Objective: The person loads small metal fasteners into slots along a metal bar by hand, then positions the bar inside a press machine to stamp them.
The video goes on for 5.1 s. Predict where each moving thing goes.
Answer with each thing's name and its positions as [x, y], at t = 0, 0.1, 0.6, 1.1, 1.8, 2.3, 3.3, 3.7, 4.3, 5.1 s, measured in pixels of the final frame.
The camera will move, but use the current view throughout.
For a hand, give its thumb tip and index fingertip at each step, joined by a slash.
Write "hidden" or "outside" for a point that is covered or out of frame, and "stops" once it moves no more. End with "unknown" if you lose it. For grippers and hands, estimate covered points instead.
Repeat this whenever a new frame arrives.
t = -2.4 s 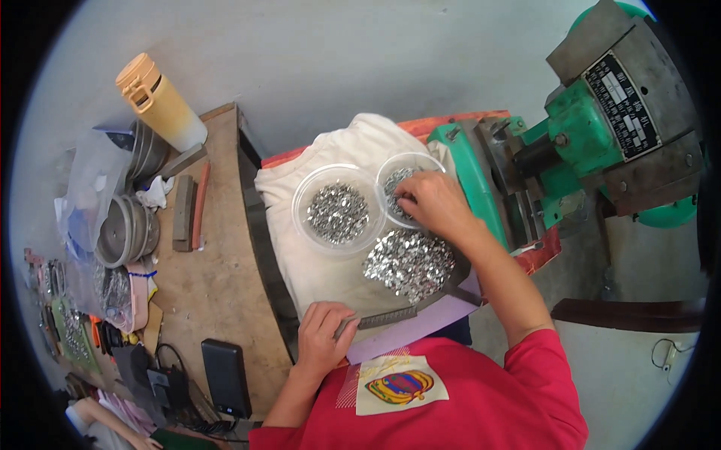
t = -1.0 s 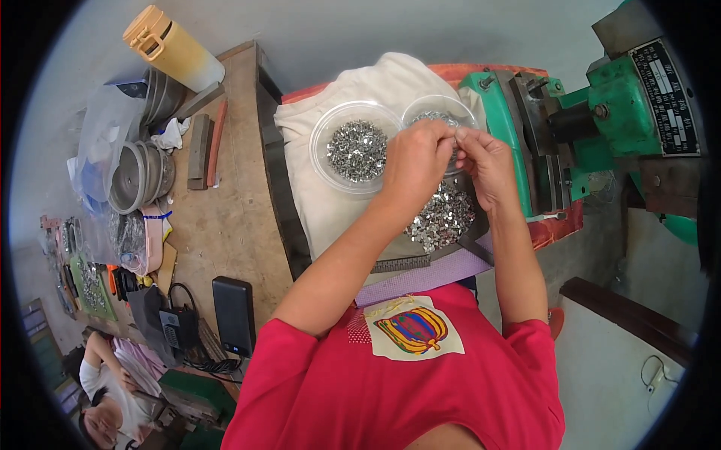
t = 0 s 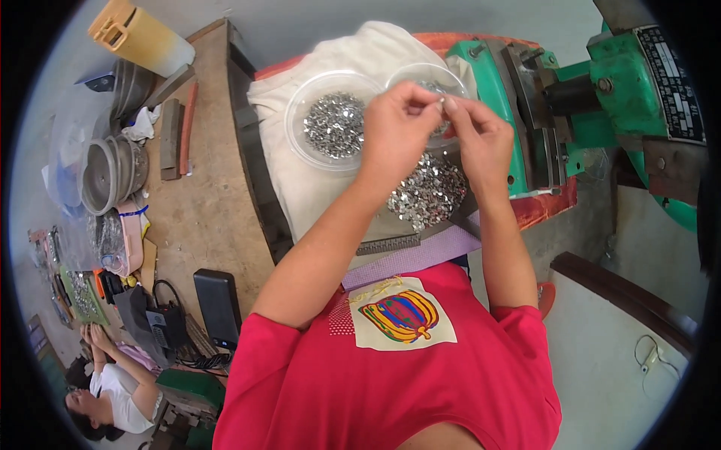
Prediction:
pinch of small metal fasteners: [442, 103] [440, 104] [438, 107] [368, 215] [367, 224] [369, 229] [353, 248] [350, 249] [357, 246] [362, 245]
left hand: [440, 109]/[439, 104] [439, 105]/[438, 101] [420, 130]/[423, 112] [342, 238]/[341, 222] [361, 263]/[358, 248] [351, 265]/[341, 249] stops
right hand: [446, 102]/[442, 97] [444, 99]/[437, 97] [441, 107]/[441, 107] [376, 217]/[377, 212] [376, 227]/[374, 222] [372, 232]/[373, 228] [359, 251]/[361, 242] [358, 251]/[360, 241] [363, 250]/[367, 240] [366, 248]/[369, 240]

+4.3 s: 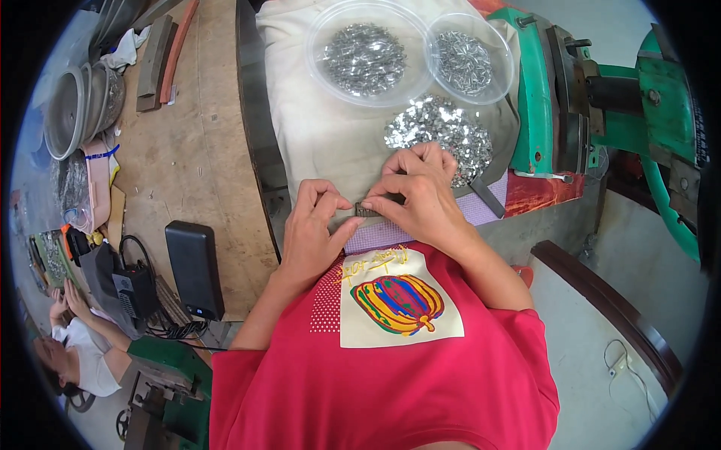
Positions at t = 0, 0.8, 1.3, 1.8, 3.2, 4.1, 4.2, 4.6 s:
pinch of small metal fasteners: [364, 202] [369, 203] [382, 200] [385, 203] [403, 201] [415, 199] stops
right hand: [370, 208]/[375, 197] [373, 206]/[378, 197] [387, 205]/[388, 197] [389, 209]/[392, 198] [409, 207]/[411, 196] [425, 206]/[422, 197] stops

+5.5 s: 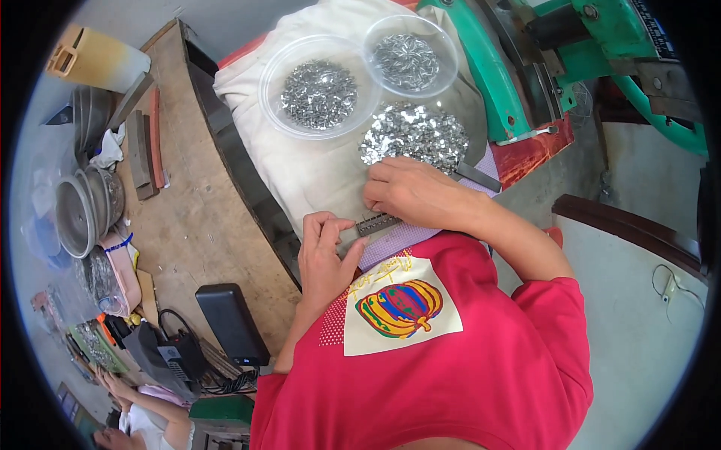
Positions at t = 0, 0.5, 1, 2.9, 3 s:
right hand: [379, 209]/[380, 201] [377, 212]/[376, 207] [434, 186]/[430, 184] [435, 193]/[438, 190] [434, 195]/[437, 191]

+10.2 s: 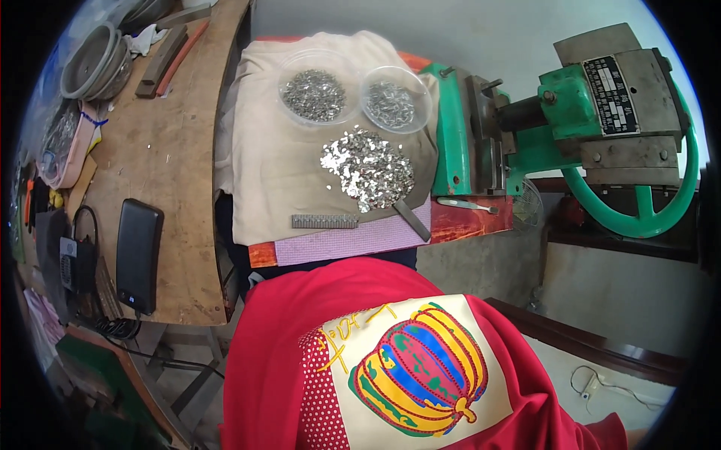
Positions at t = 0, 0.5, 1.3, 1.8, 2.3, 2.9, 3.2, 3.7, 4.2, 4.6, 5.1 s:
slotted metal bar: [324, 222] [324, 222] [324, 222] [324, 222] [336, 226] [344, 228] [341, 232] [341, 231] [343, 231] [344, 231] [349, 225]

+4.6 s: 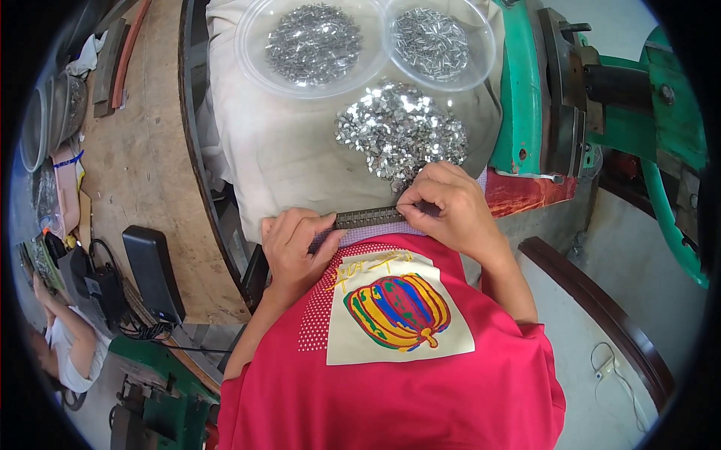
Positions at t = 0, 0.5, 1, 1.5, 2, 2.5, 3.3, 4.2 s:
slotted metal bar: [374, 217] [379, 215] [379, 219] [380, 216] [385, 214] [374, 222] [384, 219] [524, 198]
plain flat metal strip: hidden hidden [460, 197] [464, 198] [459, 204] [378, 215] [382, 212] [506, 185]
left hand: [339, 235]/[330, 221] [340, 232]/[333, 222] [339, 235]/[334, 226] [342, 233]/[334, 223] [345, 230]/[336, 217] [334, 221]/[323, 220] [341, 229]/[331, 218] [454, 176]/[476, 158]
right hand: [406, 210]/[411, 205] [425, 208]/[426, 199] [456, 215]/[465, 205] [457, 211]/[471, 193] [459, 216]/[470, 201] [399, 226]/[399, 210] [414, 223]/[421, 202] [503, 212]/[522, 200]

